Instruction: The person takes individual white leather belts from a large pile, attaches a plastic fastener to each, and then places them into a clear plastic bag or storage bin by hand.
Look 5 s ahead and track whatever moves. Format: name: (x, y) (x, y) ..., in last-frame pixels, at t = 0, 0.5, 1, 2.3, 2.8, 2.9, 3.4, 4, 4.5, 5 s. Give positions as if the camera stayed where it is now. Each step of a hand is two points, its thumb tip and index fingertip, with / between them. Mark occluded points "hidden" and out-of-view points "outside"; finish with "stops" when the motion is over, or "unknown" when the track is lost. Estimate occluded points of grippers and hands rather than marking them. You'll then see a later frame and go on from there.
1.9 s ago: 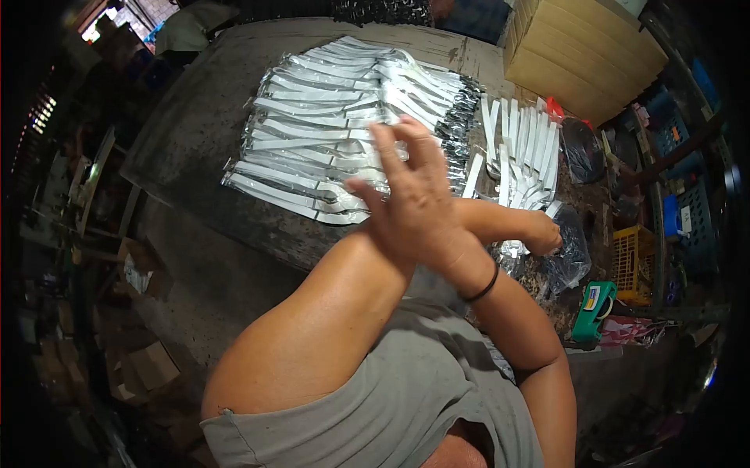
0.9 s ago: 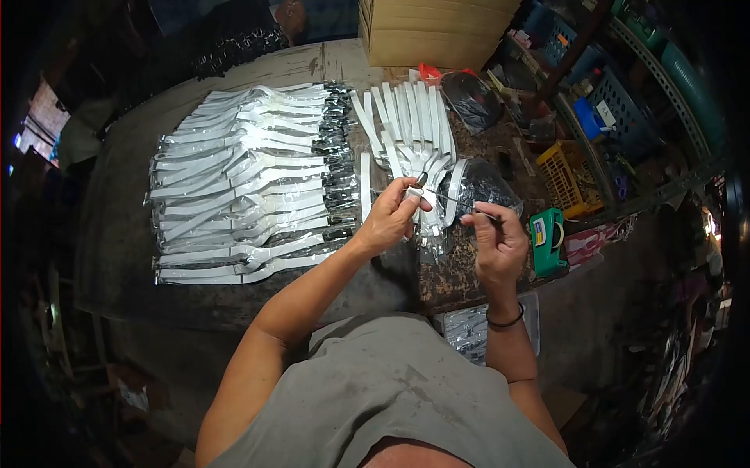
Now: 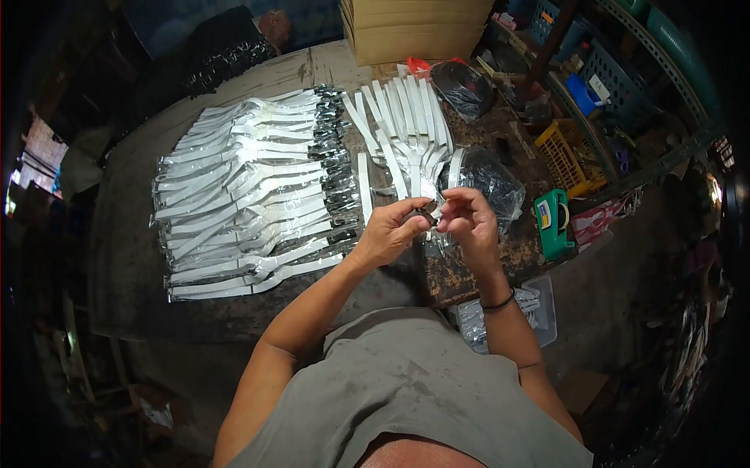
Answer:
white belt in clear sleeve: (430, 215) (435, 239) (432, 236) (424, 235) (412, 235) (409, 234) (425, 229) (452, 232) (507, 336) (466, 301)
black plastic hang tag: (438, 211) (439, 220) (436, 224) (447, 223) (437, 222) (442, 221) (452, 197) (476, 200) (680, 187) (527, 173)
left hand: (427, 219)/(431, 203) (431, 240)/(436, 233) (426, 234)/(425, 240) (432, 240)/(430, 225) (429, 241)/(426, 212) (432, 249)/(428, 204) (428, 229)/(431, 239) (453, 252)/(462, 243) (449, 359)/(483, 347) (425, 342)/(439, 333)
right hand: (445, 214)/(441, 204) (446, 198)/(446, 215) (439, 214)/(448, 226) (453, 218)/(451, 239) (447, 213)/(446, 235) (454, 208)/(450, 229) (454, 182)/(466, 188) (484, 187)/(484, 172) (699, 172)/(702, 149) unknown

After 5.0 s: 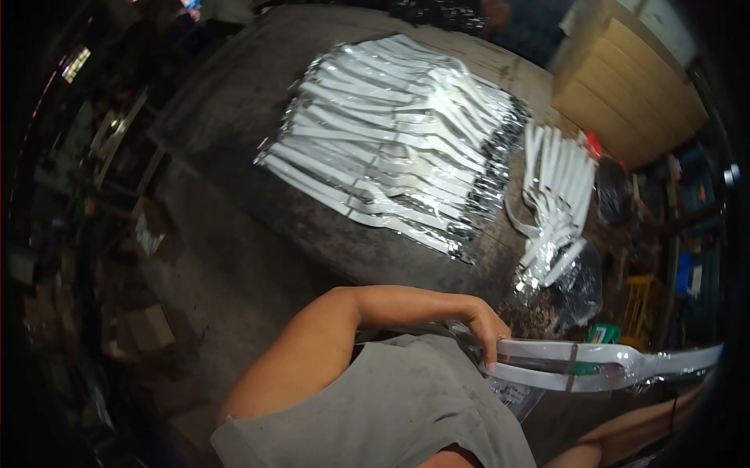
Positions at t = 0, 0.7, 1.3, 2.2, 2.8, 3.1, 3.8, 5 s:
white belt in clear sleeve: (592, 365) (377, 163) (350, 170) hidden hidden hidden hidden hidden
white belt in clear sleeve: hidden hidden hidden hidden (534, 246) (539, 241) (583, 238) (555, 257)
black plastic hang tag: (646, 307) (546, 221) hidden hidden hidden hidden hidden hidden
left hand: (489, 372)/(495, 371) (296, 167)/(306, 160) (380, 211)/(384, 182) (435, 285)/(446, 271) (517, 260)/(515, 247) (530, 256)/(530, 235) (585, 229)/(582, 227) (571, 243)/(567, 247)

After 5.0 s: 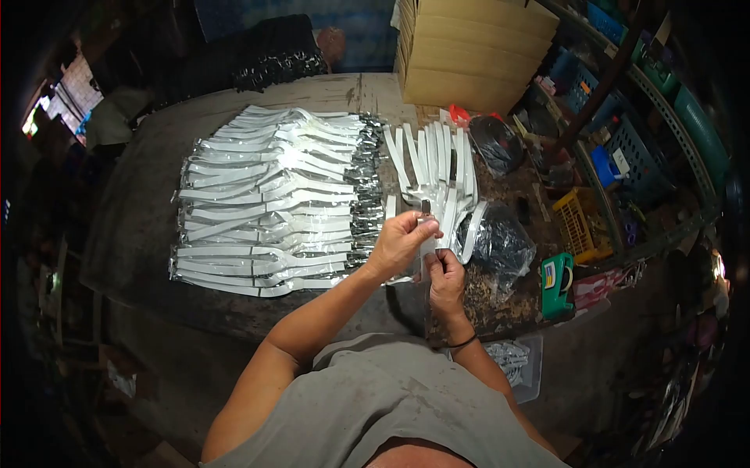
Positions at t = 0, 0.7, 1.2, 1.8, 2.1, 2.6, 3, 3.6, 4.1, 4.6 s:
white belt in clear sleeve: (429, 242) (447, 248) (446, 238) (433, 214) (438, 224) (450, 252) (456, 285) (439, 276) stops
black plastic hang tag: hidden hidden (450, 178) (476, 205) (464, 229) (452, 242) (469, 282) (452, 259) stops
left hand: (433, 223)/(435, 227) (449, 267)/(448, 260) (446, 255)/(444, 240) (438, 216)/(443, 211) (443, 226)/(446, 216) (454, 248)/(462, 229) (452, 286)/(460, 280) (435, 279)/(443, 274) (436, 266)/(441, 258) (438, 268)/(441, 271)
right hand: (429, 254)/(424, 260) (467, 213)/(462, 216) (459, 212)/(459, 212) (494, 223)/(490, 211) (482, 238)/(485, 232) (457, 244)/(461, 238) (466, 265)/(450, 269) (453, 241)/(448, 259) (462, 241)/(456, 261) (453, 249)/(455, 264)

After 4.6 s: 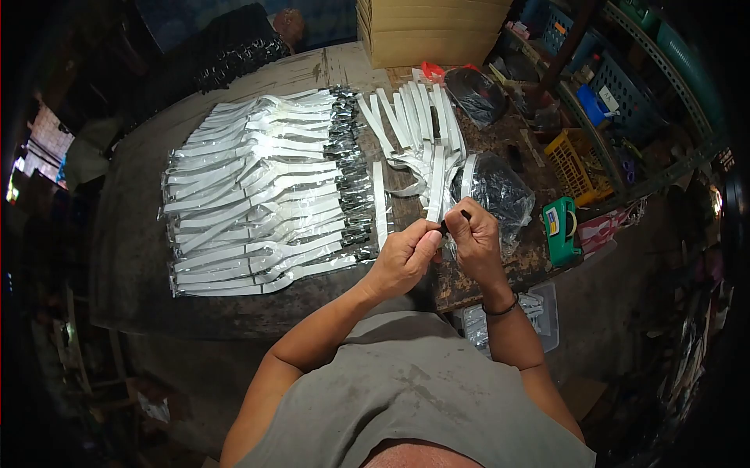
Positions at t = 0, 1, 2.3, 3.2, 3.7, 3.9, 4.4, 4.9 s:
white belt in clear sleeve: (437, 240) (433, 245) (426, 235) (427, 224) (432, 233) (435, 228) (435, 235) (456, 251)
black plastic hang tag: (452, 221) (442, 221) (453, 213) (451, 217) (463, 212) (460, 193) (447, 204) (486, 227)
left hand: (435, 234)/(439, 236) (427, 233)/(433, 243) (445, 237)/(437, 217) (437, 226)/(432, 210) (433, 246)/(439, 216) (438, 242)/(443, 242) (442, 222)/(448, 226) (458, 279)/(466, 261)
right hand: (448, 212)/(453, 226) (442, 203)/(443, 230) (460, 193)/(459, 221) (454, 210)/(458, 225) (467, 192)/(472, 211) (458, 173)/(470, 186) (444, 182)/(453, 191) (488, 212)/(493, 204)

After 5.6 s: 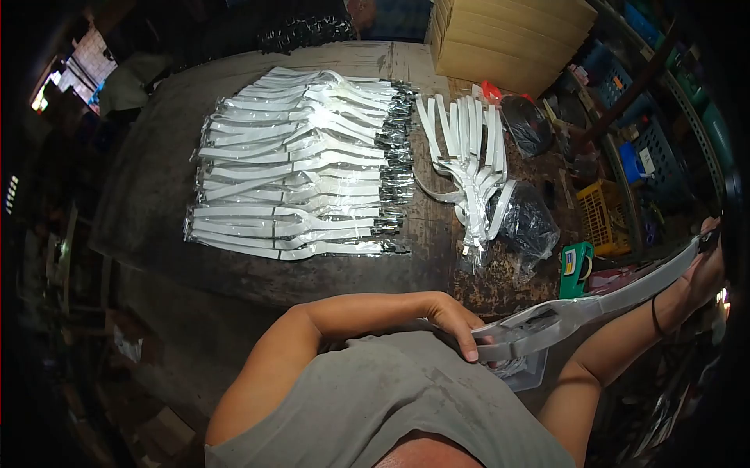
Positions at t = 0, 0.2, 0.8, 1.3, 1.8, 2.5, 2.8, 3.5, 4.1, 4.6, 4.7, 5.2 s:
white belt in clear sleeve: (562, 318) (575, 297) (452, 247) (274, 199) (267, 205) hidden hidden hidden hidden hidden hidden hidden
black plastic hang tag: (708, 241) (718, 227) (656, 174) (402, 200) hidden hidden hidden hidden hidden hidden hidden hidden
left hand: (471, 361)/(491, 363) (460, 352)/(476, 350) (344, 296)/(351, 287) (189, 215)/(192, 204) (267, 225)/(263, 209) (240, 289)/(283, 274) (275, 315)/(273, 313) (416, 452)/(419, 435) (399, 282)/(391, 276) (457, 250)/(460, 242) (465, 241)/(474, 234) (477, 232)/(482, 231)

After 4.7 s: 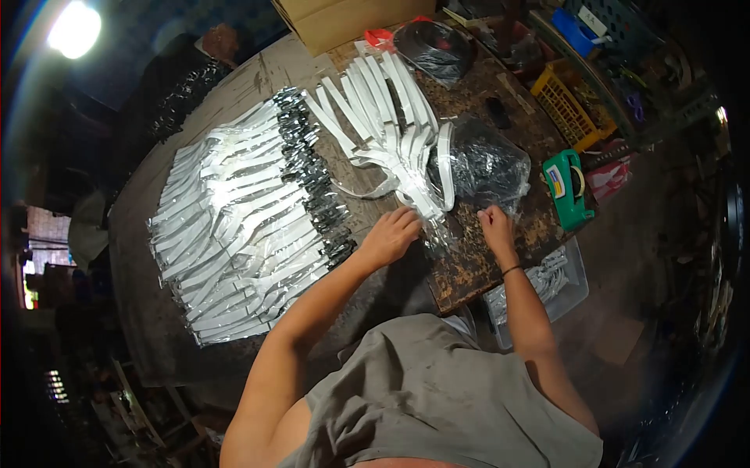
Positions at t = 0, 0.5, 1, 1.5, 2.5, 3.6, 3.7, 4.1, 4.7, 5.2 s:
white belt in clear sleeve: hidden (413, 177) (356, 177) (327, 226) (376, 221) (379, 239) (393, 236) (375, 233) (399, 252) (399, 283)
black plastic hang tag: hidden (491, 209) (506, 245) (439, 318) (411, 235) (419, 196) (426, 185) (388, 238) (390, 265) (396, 249)
left hand: (414, 237)/(419, 225) (426, 215)/(432, 210) (341, 161)/(342, 158) (287, 208)/(339, 176) (374, 245)/(381, 248) (387, 245)/(397, 228) (393, 242)/(404, 237) (376, 235)/(379, 221) (391, 255)/(398, 238) (399, 290)/(407, 283)
right hand: (481, 212)/(487, 212) (486, 213)/(495, 201) (507, 244)/(505, 240) (443, 297)/(443, 296) (388, 247)/(390, 240) (380, 226)/(382, 228) (387, 215)/(391, 220) (408, 245)/(408, 238) (398, 264)/(405, 259) (403, 236)/(393, 259)

